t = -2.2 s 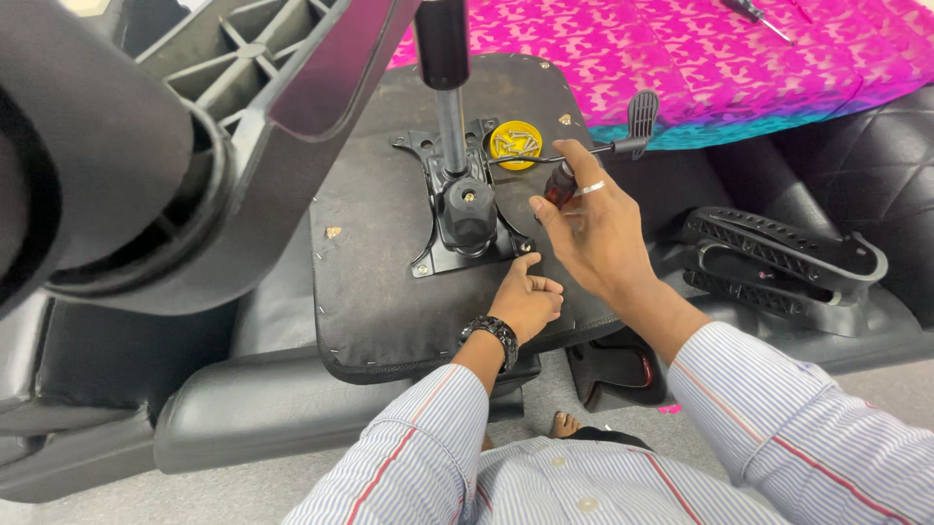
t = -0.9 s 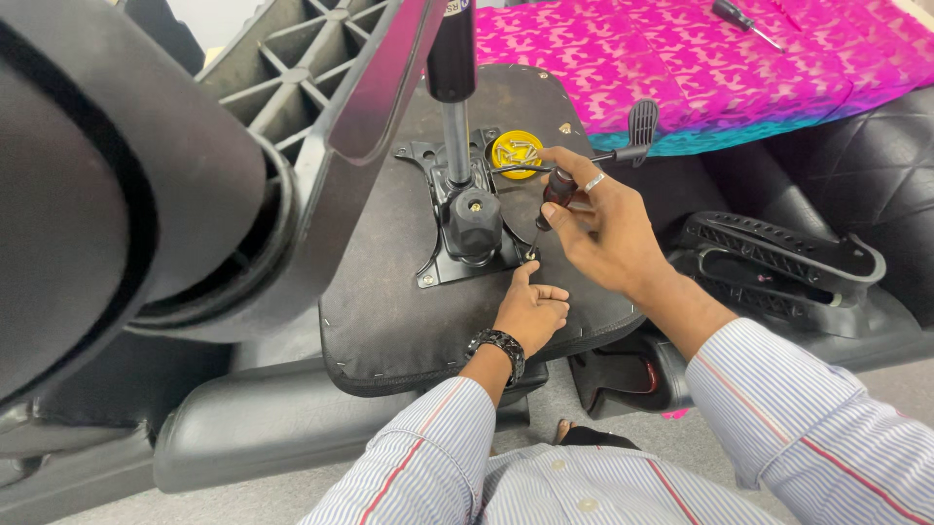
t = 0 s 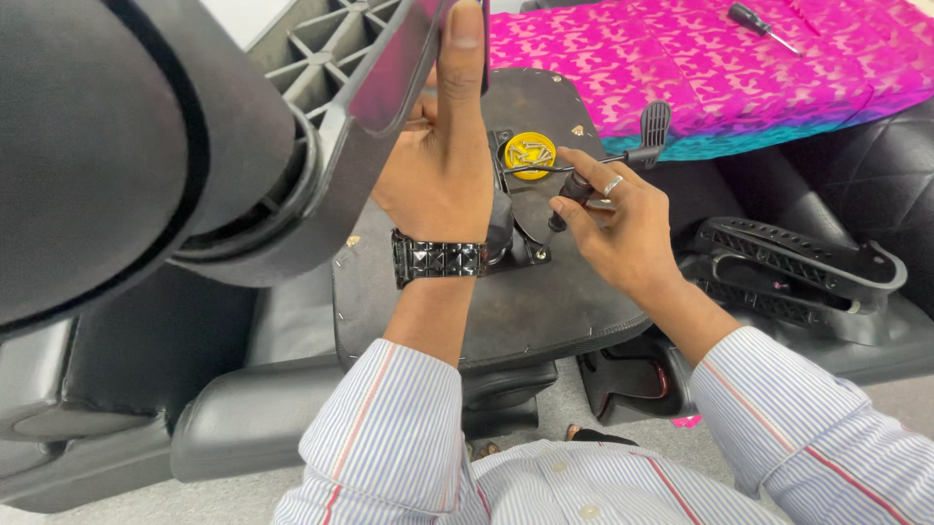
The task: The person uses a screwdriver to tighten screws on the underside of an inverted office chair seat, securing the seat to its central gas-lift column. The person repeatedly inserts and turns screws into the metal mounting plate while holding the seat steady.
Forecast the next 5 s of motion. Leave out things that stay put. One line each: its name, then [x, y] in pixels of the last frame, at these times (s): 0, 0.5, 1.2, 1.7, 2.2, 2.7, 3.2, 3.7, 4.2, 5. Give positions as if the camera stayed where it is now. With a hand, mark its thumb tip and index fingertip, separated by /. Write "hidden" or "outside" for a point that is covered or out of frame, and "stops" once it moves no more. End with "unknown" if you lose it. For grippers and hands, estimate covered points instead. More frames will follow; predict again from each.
black star-shaped chair base with casters: [328, 109] [293, 76] [243, 90] stops
small silver screw: [540, 255] [540, 255] [540, 255] [540, 255] [537, 268] stops
left hand: [471, 20]/[465, 63] [406, 33]/[395, 40] [517, 257]/[518, 241] [566, 332]/[552, 275] [572, 334]/[548, 280] [562, 394]/[560, 294] [378, 312]/[321, 336] [379, 308]/[347, 331] [377, 312]/[346, 341] [552, 334]/[541, 294]

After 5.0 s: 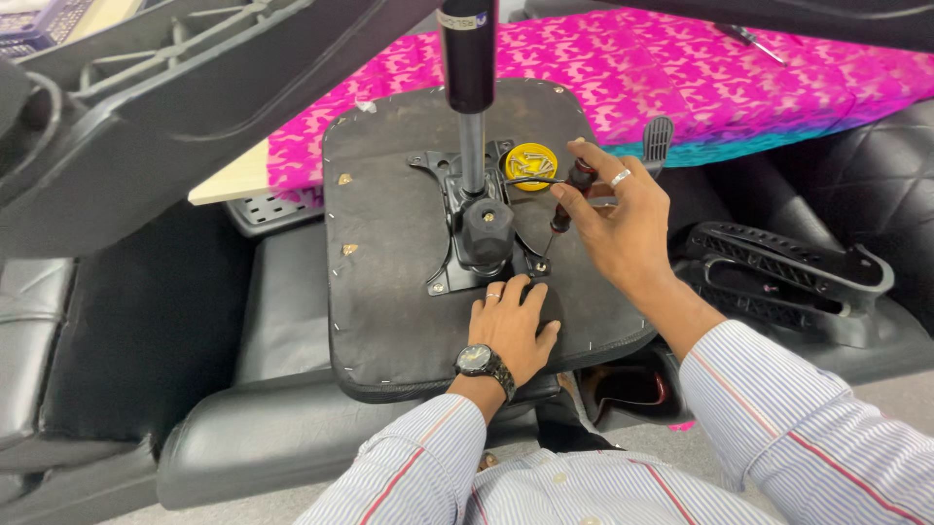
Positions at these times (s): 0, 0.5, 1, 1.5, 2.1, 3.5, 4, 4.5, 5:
screwdriver with dark red and black handle: [572, 193] [576, 215] [570, 214] [570, 210] [565, 204] [577, 202] [570, 204] stops
left hand: [553, 328]/[542, 289] [559, 321]/[544, 272] [563, 320]/[543, 268] [564, 319]/[544, 267] [564, 318]/[544, 266] [569, 328]/[549, 272] [567, 332]/[549, 271] [570, 343]/[553, 273] [570, 340]/[554, 273]
right hand: [559, 190]/[576, 143] [565, 216]/[576, 173] [554, 216]/[567, 170] [552, 213]/[566, 168] [551, 202]/[565, 162] [576, 201]/[583, 150] [562, 208]/[573, 154] [561, 205]/[577, 166] [564, 207]/[578, 165]

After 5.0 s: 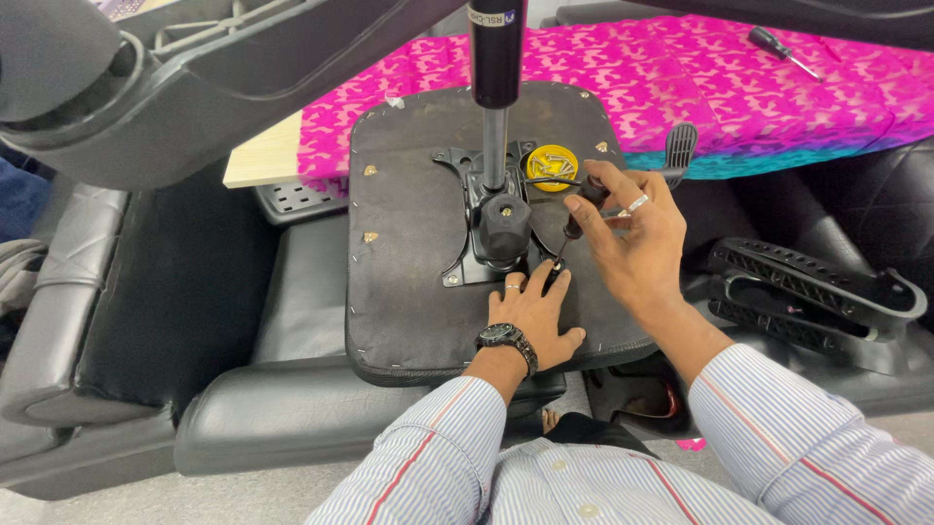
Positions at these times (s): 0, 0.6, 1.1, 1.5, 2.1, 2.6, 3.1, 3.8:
right hand: [574, 204]/[589, 162] [569, 202]/[583, 159] [571, 199]/[587, 152] [563, 197]/[580, 158] [566, 194]/[571, 149] [580, 191]/[591, 137] [584, 188]/[590, 142] [579, 202]/[594, 155]

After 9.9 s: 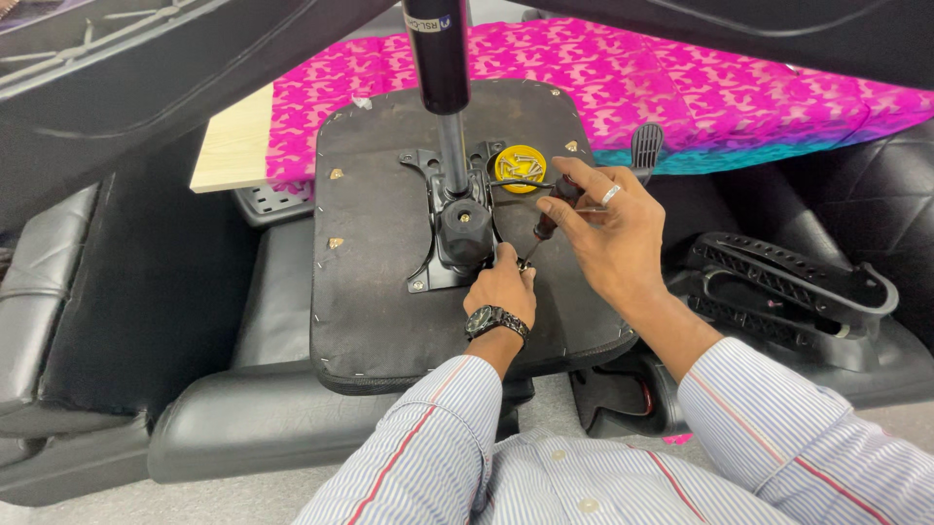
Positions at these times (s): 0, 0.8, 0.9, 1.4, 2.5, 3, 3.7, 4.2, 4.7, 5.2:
right hand: [547, 205]/[560, 156] [531, 211]/[531, 165] [537, 203]/[532, 149] [539, 197]/[540, 152] [553, 195]/[560, 142] [538, 198]/[542, 145] [543, 199]/[556, 155] [545, 204]/[559, 164] [542, 209]/[566, 167] [537, 202]/[554, 161]

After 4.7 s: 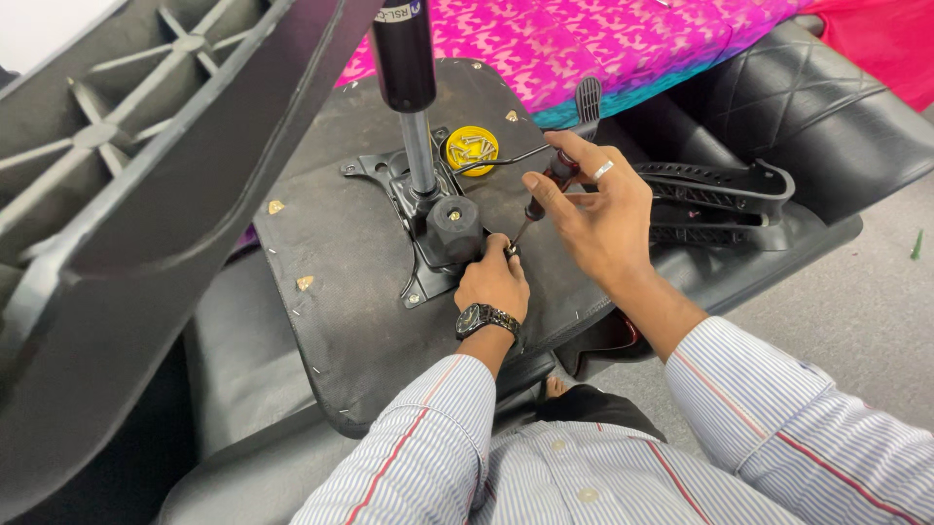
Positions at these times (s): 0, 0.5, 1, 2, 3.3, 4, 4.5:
screwdriver with dark red and black handle: [550, 182] [542, 179] [548, 174] [543, 183] [536, 196] [536, 190] [541, 184]
right hand: [533, 183]/[549, 133] [527, 177]/[536, 130] [534, 174]/[544, 126] [535, 189]/[531, 139] [520, 204]/[526, 150] [518, 198]/[523, 149] [536, 181]/[535, 132]

